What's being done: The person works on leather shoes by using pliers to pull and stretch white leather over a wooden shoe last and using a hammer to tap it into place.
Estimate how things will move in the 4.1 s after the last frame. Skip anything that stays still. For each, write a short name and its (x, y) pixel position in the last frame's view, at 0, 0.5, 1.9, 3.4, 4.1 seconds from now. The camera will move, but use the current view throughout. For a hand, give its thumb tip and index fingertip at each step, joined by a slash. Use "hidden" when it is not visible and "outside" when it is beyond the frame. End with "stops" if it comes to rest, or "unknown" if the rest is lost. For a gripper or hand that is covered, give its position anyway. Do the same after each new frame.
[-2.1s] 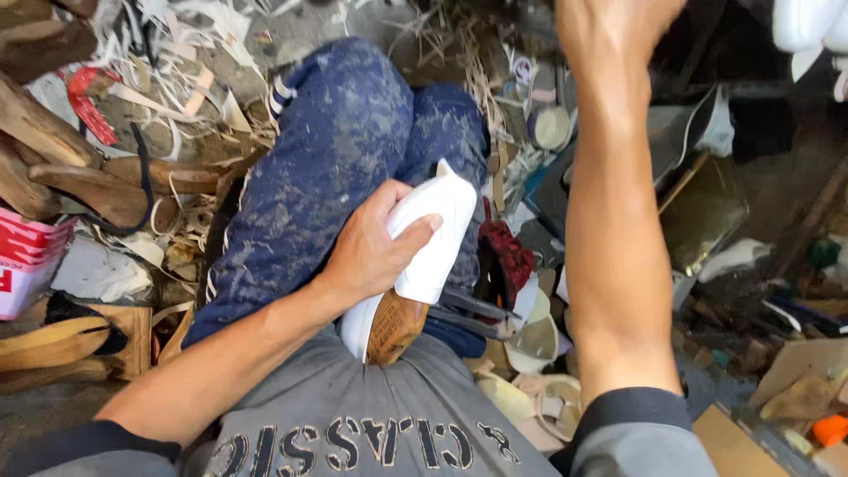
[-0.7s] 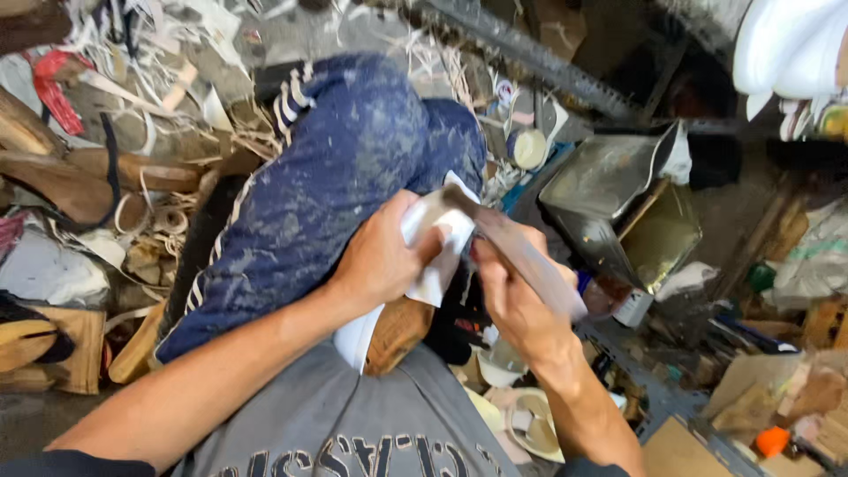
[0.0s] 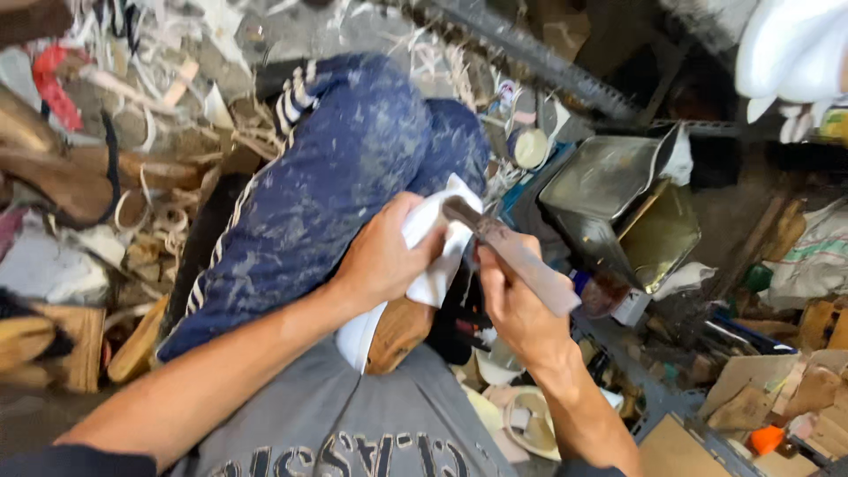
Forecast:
cobbler's hammer with wooden handle: (513, 260) (512, 263) (510, 281) (539, 256) (530, 267)
left hand: (447, 232)/(431, 216) (446, 241)/(430, 217) (447, 250)/(433, 213) (457, 255)/(435, 211) (456, 254)/(435, 209)
right hand: (478, 254)/(481, 244) (488, 256)/(494, 254) (492, 282)/(505, 282) (508, 253)/(514, 243) (501, 253)/(515, 246)

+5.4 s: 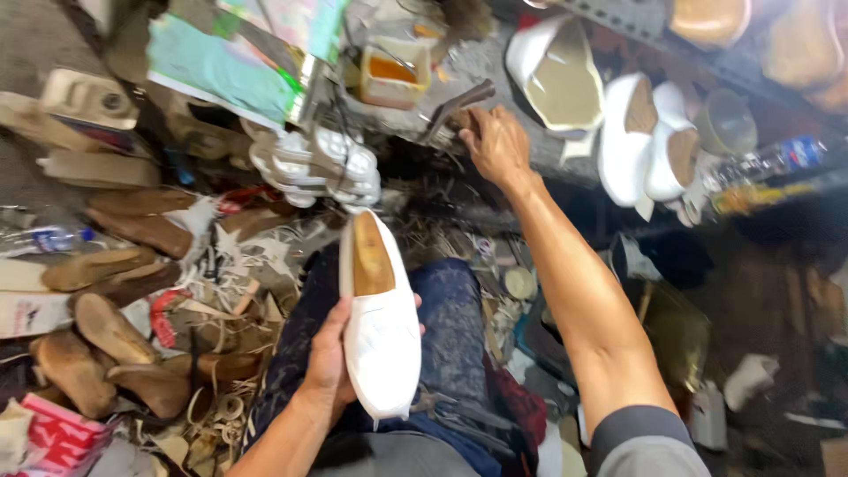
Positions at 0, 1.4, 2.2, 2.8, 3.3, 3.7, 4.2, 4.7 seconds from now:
white leather shoe on wooden last: (380, 315) (387, 312) (408, 318) (447, 321) (447, 340) (447, 338) (429, 313) (444, 320)
dark metal lasting pliers: (457, 411) (457, 411) (470, 377) (496, 364) (511, 392) (499, 396) (463, 403) (489, 382)
left hand: (348, 306)/(399, 291) (356, 297)/(398, 295) (423, 299)/(416, 267) (447, 332)/(459, 293) (472, 360)/(484, 318) (462, 356)/(470, 315) (432, 291)/(425, 286) (429, 302)/(426, 307)
right hand: (463, 135)/(468, 122) (483, 292)/(477, 284) (461, 408)/(454, 427) (510, 396)/(509, 358) (534, 442)/(540, 411) (508, 444)/(513, 414) (456, 438)/(442, 419) (479, 416)/(467, 408)

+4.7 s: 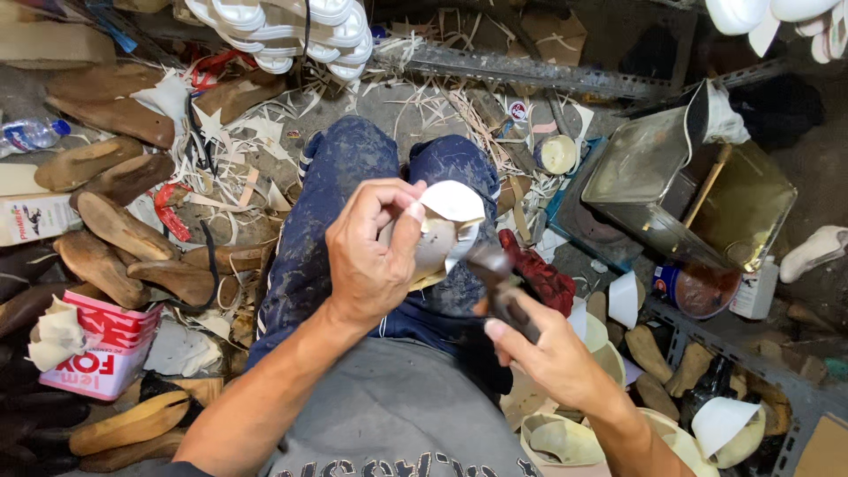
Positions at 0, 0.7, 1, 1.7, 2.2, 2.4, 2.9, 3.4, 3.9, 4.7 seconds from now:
white leather shoe on wooden last: (437, 231) (469, 246) (447, 233) (455, 236) (456, 241) (449, 227) (444, 233) (447, 238) (420, 266) (432, 228)
dark metal lasting pliers: (504, 294) (530, 288) (507, 343) (496, 290) (524, 292) (509, 276) (505, 286) (521, 294) (489, 360) (491, 345)
left hand: (415, 208)/(414, 212) (460, 248)/(452, 244) (449, 267)/(452, 197) (446, 269)/(470, 200) (457, 275)/(479, 211) (448, 261)/(471, 198) (442, 265)/(469, 205) (453, 274)/(484, 216) (431, 309)/(430, 256) (449, 261)/(449, 198)
right hand: (490, 331)/(478, 319) (543, 322)/(535, 327) (547, 366)/(505, 343) (505, 320)/(491, 294) (531, 324)/(529, 353) (508, 309)/(505, 308) (503, 308)/(491, 304) (517, 326)/(517, 300) (503, 363)/(490, 343) (490, 369)/(466, 363)

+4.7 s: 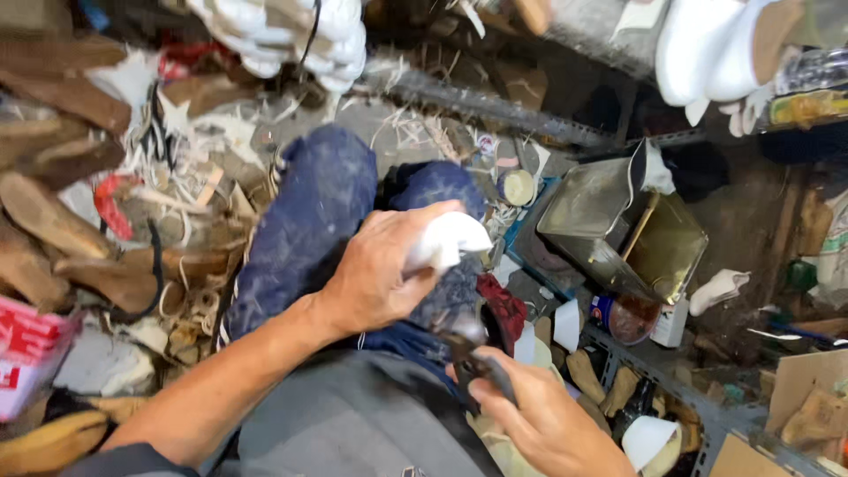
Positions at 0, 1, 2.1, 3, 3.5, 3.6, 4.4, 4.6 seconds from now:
white leather shoe on wooden last: (435, 242) (437, 243) (446, 250) (433, 233) (419, 260) (418, 260) (447, 228) (449, 228)
dark metal lasting pliers: (474, 358) (487, 295) (508, 303) (470, 276) (470, 323) (470, 323) (493, 267) (495, 257)
left hand: (447, 275)/(455, 215) (427, 283)/(454, 219) (449, 278)/(477, 253) (428, 268)/(458, 205) (450, 301)/(457, 249) (450, 293)/(457, 250) (447, 228)/(461, 197) (451, 227)/(465, 200)
right hand: (475, 380)/(447, 376) (487, 333)/(463, 327) (508, 342)/(483, 338) (468, 312)/(457, 299) (468, 342)/(474, 355) (467, 343)/(471, 350) (484, 301)/(468, 297) (497, 296)/(492, 283)

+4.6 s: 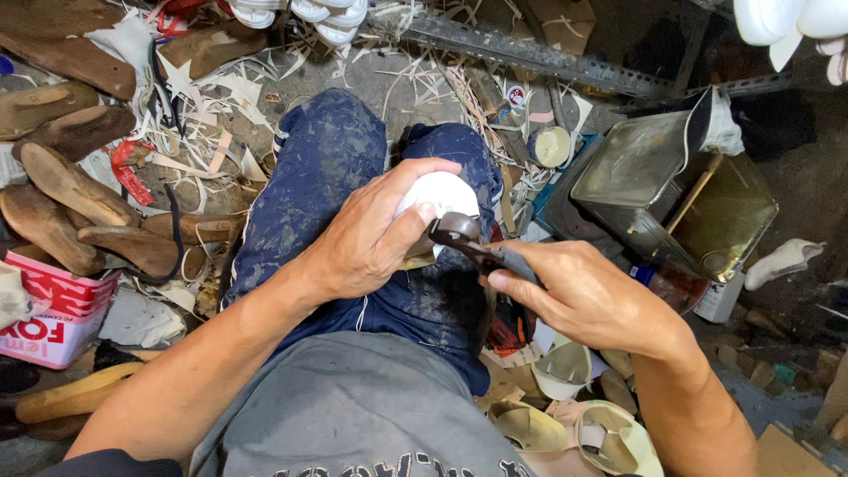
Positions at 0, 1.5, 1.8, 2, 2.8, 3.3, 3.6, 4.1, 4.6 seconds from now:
white leather shoe on wooden last: (432, 212) (431, 213) (425, 237) (423, 242) (394, 231) (412, 222) (408, 217) (419, 223) (416, 228)
cobbler's hammer with wooden handle: hidden hidden hidden hidden outside outside outside (639, 264) (600, 253)
dark metal lasting pliers: (480, 252) (467, 263) (457, 294) (461, 298) (449, 291) (439, 322) stops
left hand: (430, 213)/(455, 176) (431, 221)/(454, 185) (432, 251)/(460, 214) (433, 264)/(457, 223) (410, 253)/(434, 222) (426, 245)/(437, 207) (431, 240)/(440, 199) (455, 245)/(459, 206) (453, 244)/(455, 206)
right hand: (492, 289)/(491, 270) (474, 298)/(469, 271) (457, 317)/(466, 337) (455, 319)/(458, 341) (451, 306)/(439, 314) (512, 207)/(511, 165) outside (579, 278)/(584, 230) (534, 269)/(517, 235)

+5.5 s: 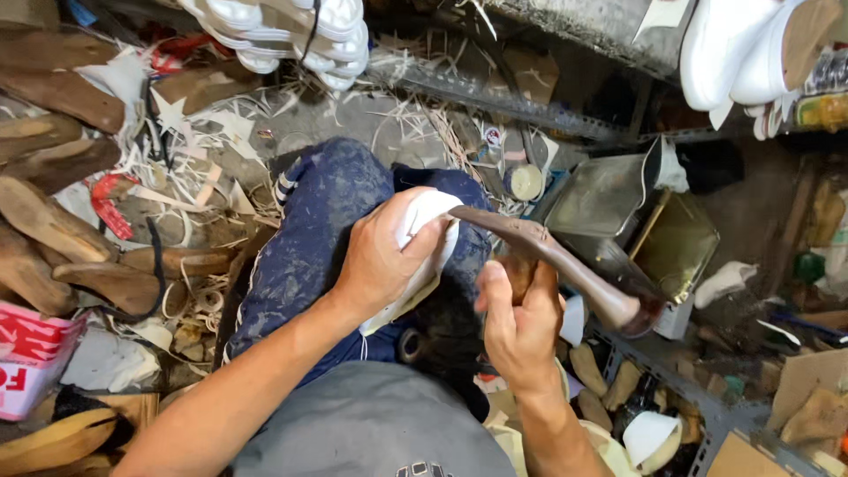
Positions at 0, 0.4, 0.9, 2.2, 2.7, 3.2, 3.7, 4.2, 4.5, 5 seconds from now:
white leather shoe on wooden last: (415, 254) (424, 240) (425, 261) (405, 262) (415, 263) (394, 263) (386, 260) (370, 251) (371, 244) (374, 240)
cobbler's hammer with wooden handle: (535, 252) (519, 284) (599, 277) (537, 285) (611, 263) outside outside hidden hidden hidden
left hand: (444, 225)/(433, 192) (435, 224)/(430, 194) (471, 243)/(479, 210) (462, 280)/(451, 216) (451, 292)/(454, 224) (448, 369)/(467, 340) (367, 296)/(368, 249) (338, 218)/(389, 217) (337, 213)/(390, 212) (345, 211)/(392, 211)
right hand: (493, 264)/(491, 275) (462, 279)/(480, 266) (553, 285)/(560, 268) (507, 282)/(506, 262) (581, 267)/(569, 243) (562, 20)/outside (555, 95)/(572, 47) (470, 204)/(476, 183) (478, 206)/(484, 185) (482, 206)/(486, 185)

